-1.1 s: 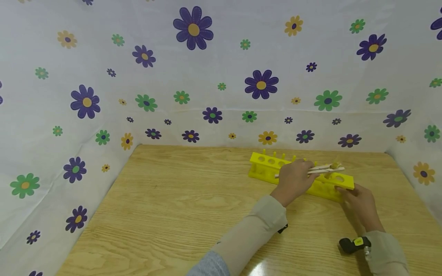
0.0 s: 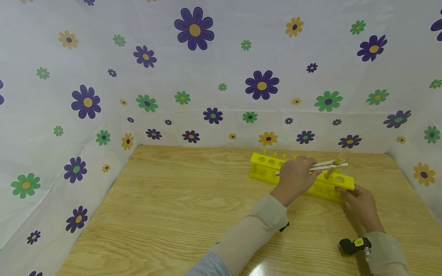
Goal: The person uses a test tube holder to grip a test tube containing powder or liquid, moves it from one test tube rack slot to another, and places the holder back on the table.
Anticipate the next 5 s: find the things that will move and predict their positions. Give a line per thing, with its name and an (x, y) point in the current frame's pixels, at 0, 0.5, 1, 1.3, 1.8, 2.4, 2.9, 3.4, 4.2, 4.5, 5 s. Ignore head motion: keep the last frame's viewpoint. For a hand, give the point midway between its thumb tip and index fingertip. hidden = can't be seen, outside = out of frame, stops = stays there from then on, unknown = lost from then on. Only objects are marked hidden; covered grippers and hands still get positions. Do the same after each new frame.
wooden test tube holder: (312, 168) (314, 166) (312, 164) (310, 163) (305, 162) (298, 160) (293, 159) (290, 159) (285, 158) (283, 156) (282, 154)
glass test tube with yellowish contents: (336, 163) (338, 161) (337, 158) (335, 157) (330, 155) (322, 153) (316, 152) (313, 152) (308, 150) (306, 149) (304, 146)
left hand: (306, 166) (307, 164) (306, 162) (304, 161) (300, 160) (293, 157) (288, 157) (286, 156) (281, 155) (279, 153) (278, 151)

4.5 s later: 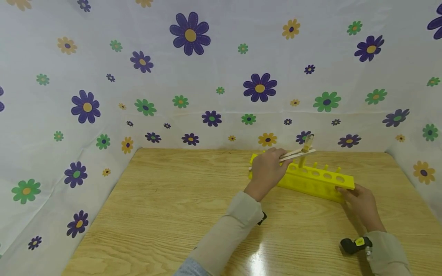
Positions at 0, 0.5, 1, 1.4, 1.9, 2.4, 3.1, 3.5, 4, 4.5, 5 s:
wooden test tube holder: (282, 159) (281, 156) (279, 159) (277, 159) (277, 160) (275, 162) (275, 164) (275, 165) (274, 168) stops
glass test tube with yellowish contents: (305, 151) (303, 148) (301, 151) (299, 152) (297, 153) (297, 155) (296, 156) (296, 159) (295, 161) stops
left hand: (278, 156) (277, 153) (276, 155) (273, 156) (273, 157) (272, 159) (272, 161) (272, 162) (271, 164) stops

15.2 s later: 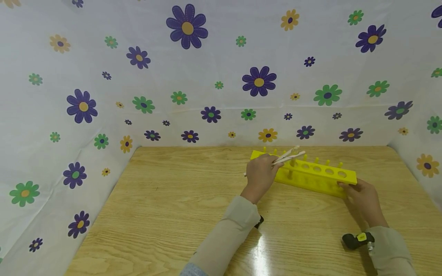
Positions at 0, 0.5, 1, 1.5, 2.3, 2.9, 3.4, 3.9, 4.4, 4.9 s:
wooden test tube holder: (274, 163) (275, 161) (275, 160) (275, 160) (275, 158) (274, 158) (270, 156) (265, 155) (263, 156) (260, 158)
left hand: (271, 160) (271, 159) (272, 158) (272, 157) (271, 155) (271, 155) (266, 152) (262, 150) (261, 151) (258, 154)

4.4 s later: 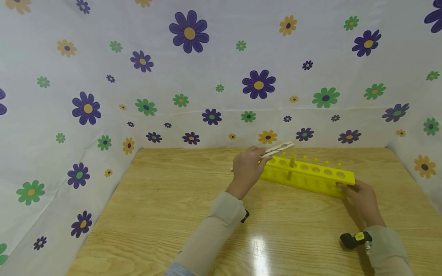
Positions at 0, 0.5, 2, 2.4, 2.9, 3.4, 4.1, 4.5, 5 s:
wooden test tube holder: (262, 156) (260, 159) (224, 160) (218, 163) (215, 167) (216, 169) (209, 171) (206, 172) (203, 174)
left hand: (260, 152) (258, 155) (224, 156) (218, 160) (215, 164) (216, 166) (209, 167) (206, 169) (204, 171)

